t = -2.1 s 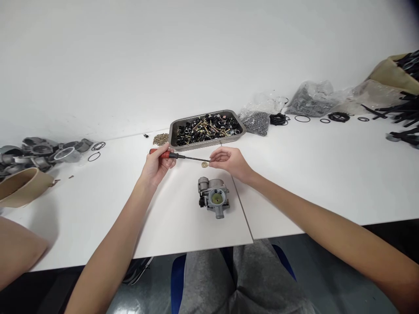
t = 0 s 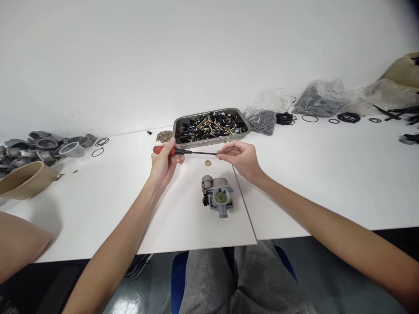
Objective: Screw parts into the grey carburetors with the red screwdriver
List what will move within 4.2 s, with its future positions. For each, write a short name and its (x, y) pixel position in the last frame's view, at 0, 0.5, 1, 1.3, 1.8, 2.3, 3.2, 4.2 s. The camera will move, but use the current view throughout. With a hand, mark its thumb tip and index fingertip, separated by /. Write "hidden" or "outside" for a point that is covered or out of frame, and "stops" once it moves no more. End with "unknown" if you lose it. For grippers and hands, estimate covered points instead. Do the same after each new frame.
red-handled screwdriver: (183, 152) (181, 152) (182, 153) (181, 153) (168, 147) (155, 111) (195, 148) (204, 153)
tiny brass screw: (217, 154) (216, 155) (216, 156) (214, 155) (205, 150) (215, 152) (217, 187) hidden
left hand: (176, 138)/(174, 149) (174, 138)/(174, 149) (174, 139)/(174, 150) (174, 138)/(174, 150) (157, 132)/(158, 143) (151, 80)/(151, 103) (207, 134)/(195, 143) (228, 181)/(215, 161)
right hand: (216, 157)/(221, 153) (216, 156)/(221, 153) (216, 157)/(219, 155) (215, 158)/(218, 154) (220, 167)/(211, 157) (222, 221)/(201, 199) (218, 217)/(203, 201) (218, 219)/(202, 200)

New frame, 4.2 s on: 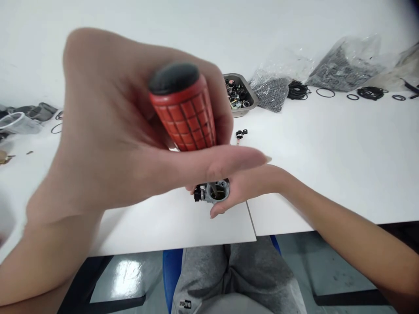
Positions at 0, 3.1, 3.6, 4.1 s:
tiny brass screw: hidden (210, 157) (190, 169) hidden
right hand: (213, 220)/(194, 195) (209, 165)/(215, 162) (210, 173)/(205, 163) (221, 217)/(191, 194)

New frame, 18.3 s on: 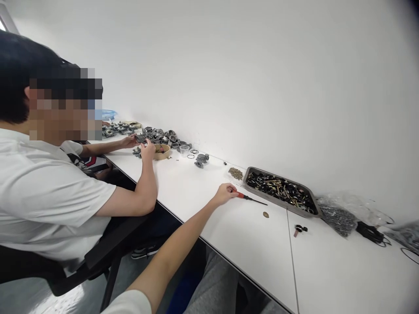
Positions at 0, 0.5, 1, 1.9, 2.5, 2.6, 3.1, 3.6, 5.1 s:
red-handled screwdriver: (245, 197) (244, 196) (247, 195) (247, 195) (257, 197) (254, 196) (243, 195) (221, 167) (215, 169)
grey carburetor with open bore: (202, 160) (202, 160) (203, 159) (283, 217) (271, 245) (269, 244) stops
round brass disc: (266, 215) (266, 215) (266, 215) (266, 215) (266, 215) (266, 215) (266, 215) (266, 214) (282, 241)
brass shaft with black lever: (299, 229) (299, 229) (299, 229) (299, 229) (299, 229) (299, 229) (301, 226) (312, 225) (312, 225)
left hand: (239, 194)/(237, 192) (233, 192)/(234, 190) (207, 160)/(204, 153) (281, 211)/(285, 202) (260, 193)/(261, 194) (258, 193)/(259, 195) (241, 196)/(238, 194) (222, 170)/(219, 168) (212, 165)/(210, 168)

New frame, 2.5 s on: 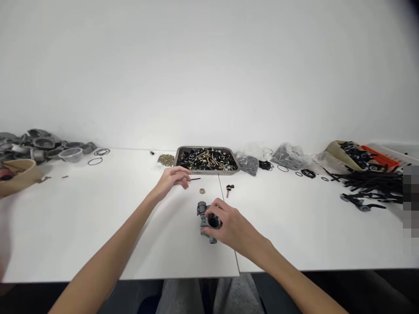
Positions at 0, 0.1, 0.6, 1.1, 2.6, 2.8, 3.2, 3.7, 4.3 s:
red-handled screwdriver: (185, 180) (183, 180) (177, 180) (141, 159) (136, 164) (136, 165) (136, 164) (148, 164) (191, 182)
round brass disc: (202, 191) (202, 191) (202, 191) (202, 189) (212, 219) (212, 217) (212, 195) stops
brass shaft with black lever: (229, 189) (229, 189) (228, 187) (232, 187) (232, 187) (232, 187) (231, 188) (230, 189) (219, 183)
left hand: (187, 173)/(190, 173) (186, 173)/(189, 175) (175, 183)/(172, 182) (142, 162)/(138, 161) (128, 161)/(126, 166) (128, 161)/(126, 166) (128, 161)/(126, 165) (140, 160)/(139, 162) (198, 184)/(198, 177)
right hand: (204, 229)/(206, 219) (202, 229)/(203, 215) (222, 177)/(222, 181) (206, 195)/(200, 189) (215, 219)/(210, 215) (214, 217)/(210, 214) (212, 196)/(210, 194) (230, 185)/(228, 180) (220, 183)/(217, 178)

